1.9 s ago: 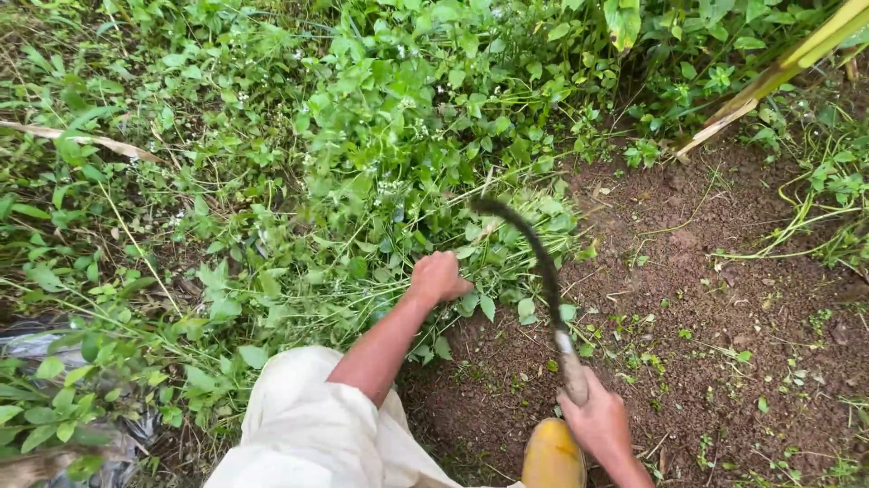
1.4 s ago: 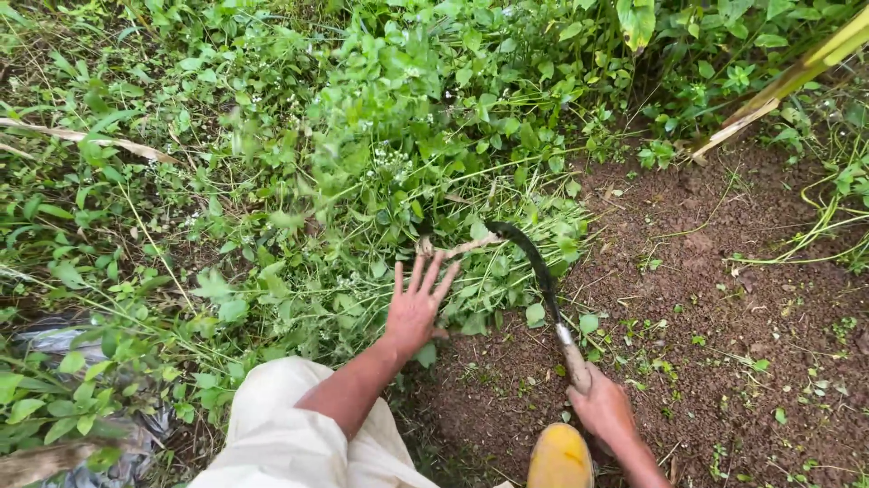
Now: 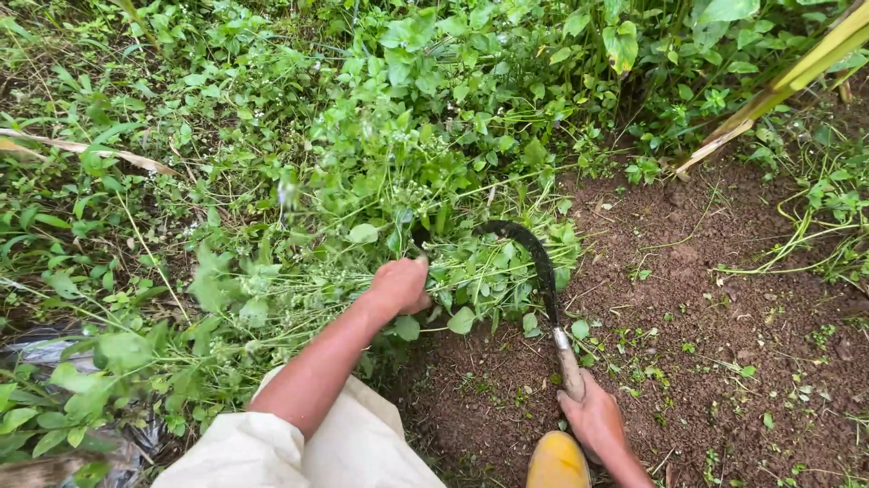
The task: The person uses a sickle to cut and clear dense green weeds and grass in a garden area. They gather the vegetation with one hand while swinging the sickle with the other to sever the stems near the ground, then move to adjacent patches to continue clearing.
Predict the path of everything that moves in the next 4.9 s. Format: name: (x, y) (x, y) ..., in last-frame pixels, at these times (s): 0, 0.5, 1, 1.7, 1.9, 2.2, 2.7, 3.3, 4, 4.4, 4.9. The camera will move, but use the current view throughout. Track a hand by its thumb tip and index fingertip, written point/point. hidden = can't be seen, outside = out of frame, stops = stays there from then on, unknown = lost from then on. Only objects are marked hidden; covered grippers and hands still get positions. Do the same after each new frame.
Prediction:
sickle with wooden handle: (555, 317) (526, 334) (524, 332) (528, 344) (581, 337) (650, 287) (537, 339) (426, 377) (445, 348) (507, 332) (617, 318)
bunch of leafy green weeds: (367, 287) (377, 285) (391, 266) (393, 225) (416, 241) (449, 260) (451, 291) (328, 349) (286, 329) (309, 329) (367, 339)
left hand: (417, 301)/(419, 280) (428, 294)/(435, 279) (422, 290)/(430, 285) (408, 234)/(402, 216) (439, 259)/(426, 228) (491, 275)/(458, 218) (490, 308)/(478, 254) (360, 343)/(364, 295) (310, 345)/(308, 315) (340, 343)/(328, 300) (401, 279)/(406, 268)
right hand: (559, 395)/(575, 372) (566, 406)/(567, 380) (556, 417)/(561, 388) (554, 430)/(555, 403) (565, 421)/(575, 401) (573, 389)/(574, 387) (524, 383)/(523, 374) (426, 420)/(426, 410) (456, 431)/(457, 413) (499, 415)/(501, 408) (577, 370)/(572, 379)

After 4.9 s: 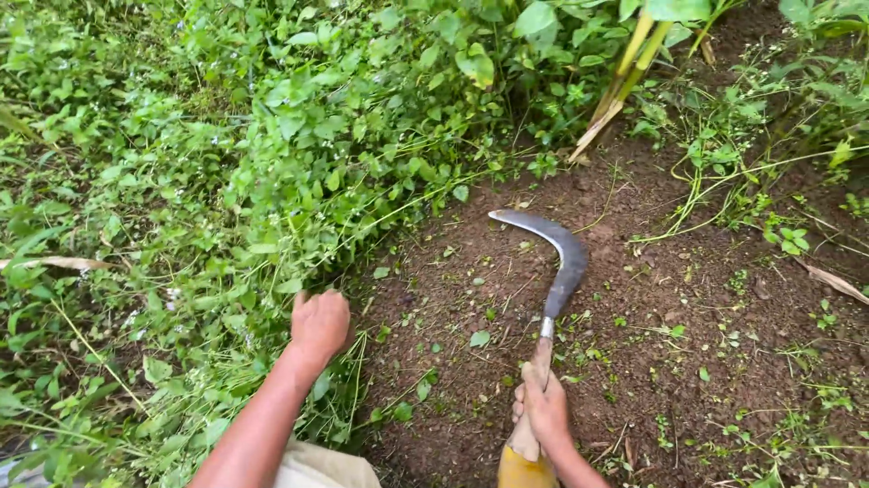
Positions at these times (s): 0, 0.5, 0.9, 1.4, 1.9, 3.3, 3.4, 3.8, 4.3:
sickle with wooden handle: (553, 309) (547, 314) (561, 309) (629, 260) (692, 232) (494, 128) (484, 147) (502, 156) (518, 148)
bunch of long-stemmed flowering weeds: (523, 61) (523, 61) (523, 61) (523, 61) (523, 61) outside (325, 44) (302, 101) (294, 100)
left hand: (340, 321)/(343, 310) (332, 349)/(347, 288) (324, 298)/(347, 275) (451, 223)/(478, 220) (475, 226)/(497, 221) (452, 134)/(484, 121) (442, 120)/(473, 90) (431, 135)/(447, 116) (427, 145)/(441, 133)
right hand: (526, 369)/(525, 378) (522, 381)/(517, 386) (531, 386)/(534, 387) (617, 350)/(626, 342) (722, 325)/(738, 297) (479, 180)/(489, 194) (479, 202)/(488, 223) (495, 217)/(503, 216) (501, 208)/(503, 207)

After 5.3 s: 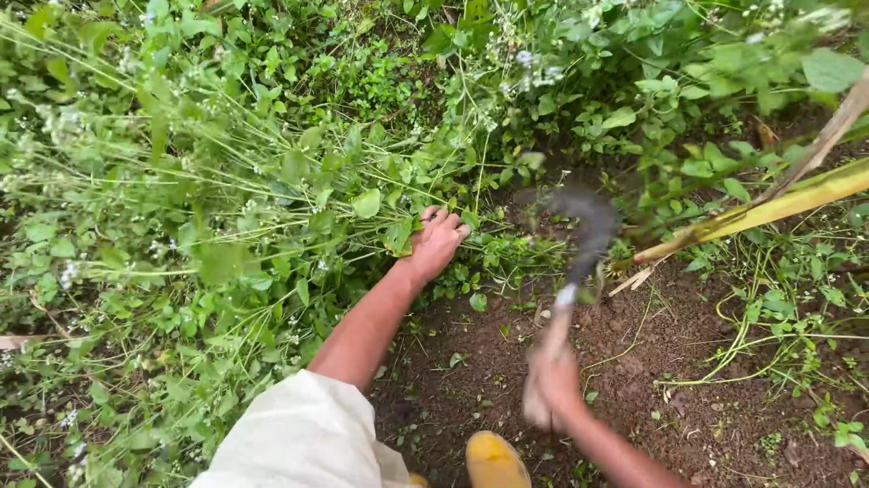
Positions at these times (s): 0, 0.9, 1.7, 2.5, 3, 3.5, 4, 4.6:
sickle with wooden handle: (573, 281) (564, 306) (540, 322) (578, 247) (571, 241) (521, 264) (492, 266) (488, 255)
bunch of long-stemmed flowering weeds: (272, 197) (275, 195) (257, 202) (211, 239) (206, 248) (207, 254) (201, 255) (208, 258)
left hand: (427, 241)/(457, 231) (410, 260)/(436, 258) (348, 291)/(362, 286) (351, 306)/(346, 306) (348, 310)/(340, 310) (349, 313)/(344, 308) stops
right hand: (534, 354)/(537, 353) (536, 391)/(537, 385) (530, 415)/(529, 404) (522, 323)/(527, 320) (517, 314)/(524, 309) (495, 341)/(500, 339) (481, 345)/(484, 340) (467, 328)/(470, 326)

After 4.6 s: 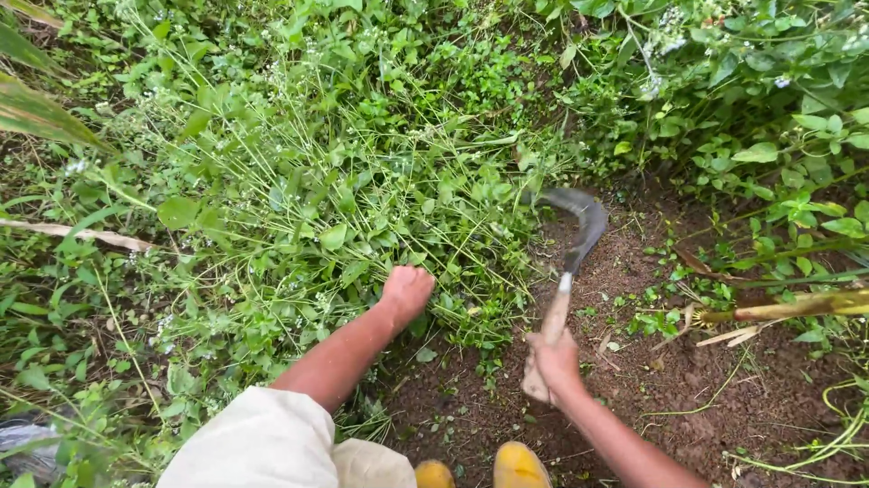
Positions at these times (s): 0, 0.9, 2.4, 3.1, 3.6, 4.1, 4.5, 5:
sickle with wooden handle: (570, 268) (538, 343) (543, 341) (517, 327) (483, 339) (476, 325) (483, 277) (469, 264)
bunch of long-stemmed flowering weeds: (312, 210) (322, 218) (288, 257) (216, 305) (211, 321) (203, 345) (202, 354) (203, 366)
left hand: (419, 294)/(413, 292) (415, 297)/(413, 299) (395, 346)/(391, 351) (368, 339)/(365, 331) (365, 344)/(362, 347) (353, 354)/(355, 360) (350, 365)/(356, 360) (357, 374)/(356, 376)
right hand: (532, 336)/(535, 335) (531, 431)/(534, 417) (547, 440)/(548, 424) (529, 415)/(534, 399) (503, 422)/(504, 413) (508, 401)/(506, 391) (492, 353)/(496, 352) (475, 348)/(478, 343)

